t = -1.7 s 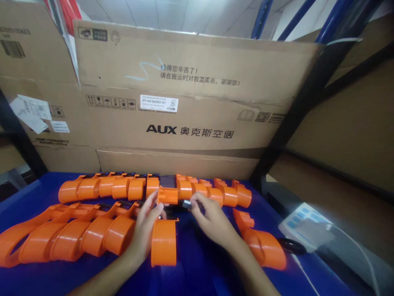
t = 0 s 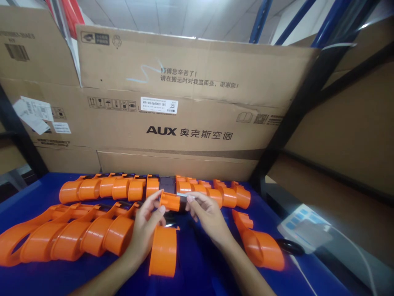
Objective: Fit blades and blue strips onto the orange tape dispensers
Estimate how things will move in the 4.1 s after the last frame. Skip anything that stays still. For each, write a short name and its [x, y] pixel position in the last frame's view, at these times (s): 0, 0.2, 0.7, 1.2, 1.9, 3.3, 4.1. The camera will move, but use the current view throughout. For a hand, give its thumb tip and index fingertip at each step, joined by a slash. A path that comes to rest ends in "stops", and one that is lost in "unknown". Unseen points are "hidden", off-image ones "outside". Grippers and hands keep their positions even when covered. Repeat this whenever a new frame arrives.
metal blade: [183, 195] [181, 190] [180, 191] [173, 193] [175, 195] [169, 193] [171, 194]
right hand: [188, 195]/[185, 197] [195, 191]/[190, 192] [194, 196]/[190, 199] [186, 201]/[186, 214] [190, 223]/[194, 223] [203, 213]/[201, 215] [205, 229]/[203, 225]

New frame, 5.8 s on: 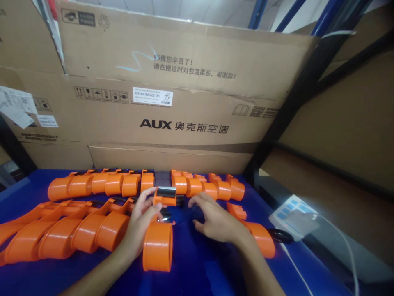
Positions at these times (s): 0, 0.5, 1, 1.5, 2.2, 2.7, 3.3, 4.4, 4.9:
orange tape dispenser: [158, 238] [159, 244] [161, 246] [162, 245] [163, 245] [162, 258] [159, 254] [156, 246] [165, 234]
black roller: [166, 193] [164, 197] [164, 198] [164, 198] [166, 199] [172, 208] hidden hidden hidden
small blue end cap: [197, 214] [185, 204] [179, 196] [177, 201] [176, 205] [180, 216] [171, 213] [153, 199] [154, 198]
translucent blue strip: hidden hidden hidden hidden hidden hidden hidden [178, 214] [171, 204]
left hand: [160, 202]/[157, 189] [165, 203]/[157, 191] [165, 203]/[158, 193] [165, 203]/[157, 193] [167, 205]/[159, 192] [177, 220]/[176, 196] [175, 214]/[176, 198] [148, 193]/[162, 192] unknown
right hand: [199, 220]/[190, 208] [185, 203]/[177, 197] [180, 201]/[179, 194] [179, 208]/[180, 213] [175, 210]/[180, 216] [184, 203]/[176, 194] [174, 204]/[176, 203] [187, 197]/[193, 210] [177, 201]/[177, 203]

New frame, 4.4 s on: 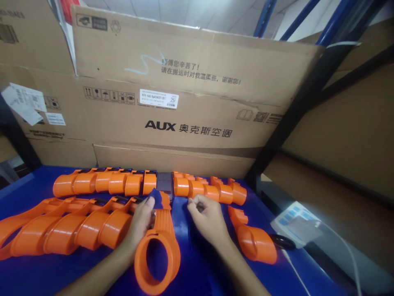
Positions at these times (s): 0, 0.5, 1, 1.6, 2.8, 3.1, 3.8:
orange tape dispenser: [159, 247] [167, 235] [175, 224] [177, 223] [166, 200] [165, 201] [180, 199]
small blue end cap: [156, 199] [157, 199] [159, 198] [159, 200] hidden hidden [168, 195]
translucent blue strip: [180, 215] [174, 205] [176, 199] [177, 199] [180, 210] [179, 211] [191, 196]
right hand: [189, 199]/[195, 212] [180, 203]/[180, 204] [181, 205]/[178, 193] [182, 206]/[178, 196] [176, 221]/[180, 193] [175, 221]/[178, 194] [189, 205]/[191, 184]

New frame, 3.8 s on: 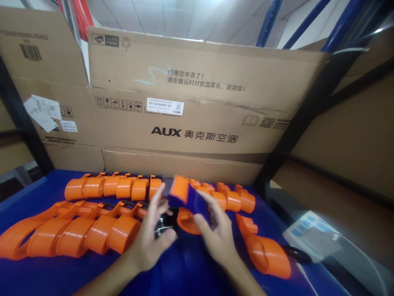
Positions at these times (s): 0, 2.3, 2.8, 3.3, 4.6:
orange tape dispenser: [187, 206] [124, 229] stops
orange tape dispenser: [49, 235] [47, 239] [82, 194] [184, 248] hidden
left hand: [176, 226]/[165, 187] [40, 248]/[87, 213] [80, 208]/[88, 179] [174, 278]/[195, 244] unknown
right hand: [196, 211]/[197, 190] [201, 203]/[192, 211] [199, 204]/[189, 211] [195, 199]/[187, 200] [172, 237]/[177, 241]

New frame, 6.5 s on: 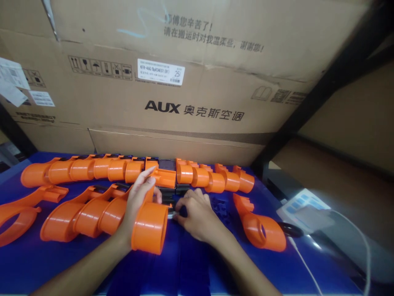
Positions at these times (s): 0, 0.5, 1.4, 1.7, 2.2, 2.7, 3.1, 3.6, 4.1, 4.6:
orange tape dispenser: [151, 219] [153, 219] [160, 225] [157, 222] [160, 223] [160, 221] [153, 217] [157, 223] [168, 231] [169, 237]
metal blade: hidden [179, 192] [191, 178] [188, 181] [183, 177] [172, 176] [166, 171] [170, 174] [170, 178] [176, 182]
black roller: hidden hidden hidden hidden hidden hidden [178, 219] [179, 218] [189, 182] [180, 188]
left hand: [155, 175]/[156, 169] [156, 175]/[156, 168] [163, 179]/[161, 172] [163, 177]/[160, 171] [165, 181]/[161, 171] [162, 171]/[161, 164] [157, 180]/[156, 172] [163, 182]/[160, 171] [168, 189]/[162, 174] [173, 197]/[168, 178]
right hand: [176, 214]/[177, 211] [186, 195]/[186, 196] [196, 180]/[196, 179] [194, 181]/[196, 183] [191, 185]/[187, 178] [180, 196]/[174, 181] [174, 223]/[174, 215] [175, 219]/[173, 215] [194, 188]/[196, 181] [188, 193]/[186, 187]

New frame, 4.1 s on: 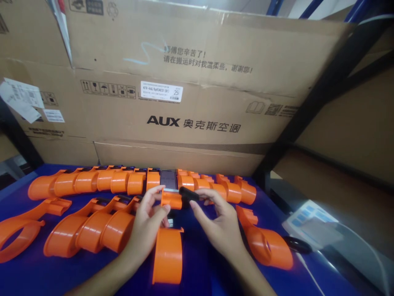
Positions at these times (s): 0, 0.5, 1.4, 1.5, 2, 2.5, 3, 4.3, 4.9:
orange tape dispenser: [169, 246] [170, 253] [171, 246] [171, 246] [171, 244] [170, 245] [169, 245] [170, 249] [165, 261]
black roller: [189, 194] [180, 200] [171, 197] [171, 197] [170, 195] [172, 198] [170, 196] [173, 199] [178, 207]
small blue end cap: hidden hidden hidden hidden hidden [198, 201] [191, 201] [185, 204] [190, 216]
left hand: [168, 201]/[163, 186] [174, 209]/[169, 190] [174, 206]/[166, 191] [173, 205]/[166, 190] [172, 204]/[165, 189] [173, 202]/[167, 189] [171, 201]/[166, 189] [174, 205]/[167, 191] [182, 213]/[172, 188]
right hand: [195, 200]/[196, 193] [188, 205]/[187, 199] [207, 212]/[207, 209] [207, 212]/[206, 207] [200, 211]/[204, 210] [195, 203]/[195, 201] [189, 203]/[190, 212] [183, 211]/[184, 215] [194, 203]/[185, 187]

